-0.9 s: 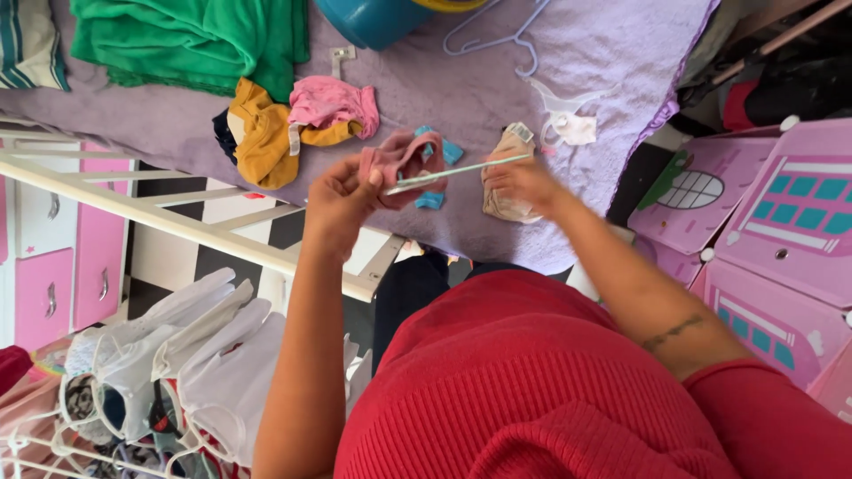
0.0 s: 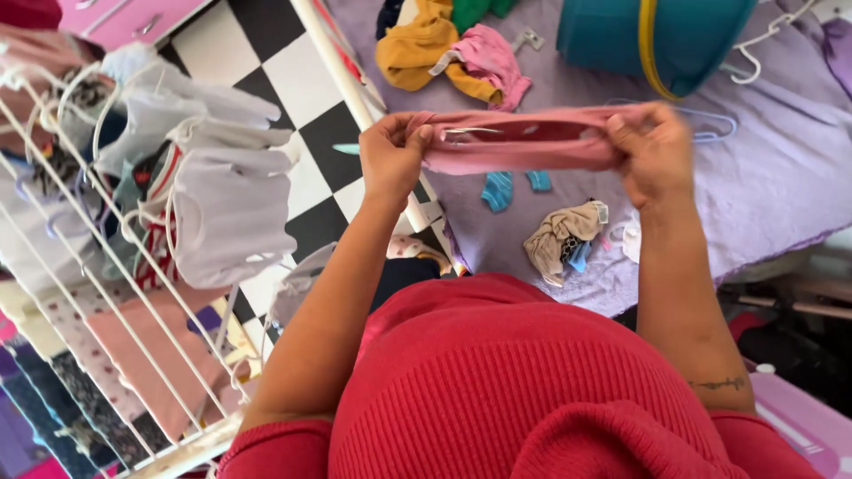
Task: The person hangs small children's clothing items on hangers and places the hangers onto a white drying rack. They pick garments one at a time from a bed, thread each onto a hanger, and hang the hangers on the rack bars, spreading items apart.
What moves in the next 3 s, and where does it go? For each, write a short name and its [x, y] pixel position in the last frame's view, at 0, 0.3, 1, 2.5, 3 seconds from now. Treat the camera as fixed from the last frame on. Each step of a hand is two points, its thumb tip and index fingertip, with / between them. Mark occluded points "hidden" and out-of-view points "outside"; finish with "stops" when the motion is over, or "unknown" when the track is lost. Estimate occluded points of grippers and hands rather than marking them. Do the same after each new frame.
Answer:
small pink underwear: [516, 144] [479, 147] [213, 312] [205, 304] [203, 294]
mint green hanger: [459, 134] [447, 147] [209, 302] [196, 296] [197, 290]
left hand: [430, 129]/[431, 118] [412, 132]/[418, 119] [95, 370]/[97, 351] [174, 334]/[171, 327] [161, 335]/[171, 328]
right hand: [611, 122]/[613, 116] [551, 128]/[539, 114] [287, 239]/[295, 225] [206, 269]/[211, 267] [206, 271]/[208, 266]

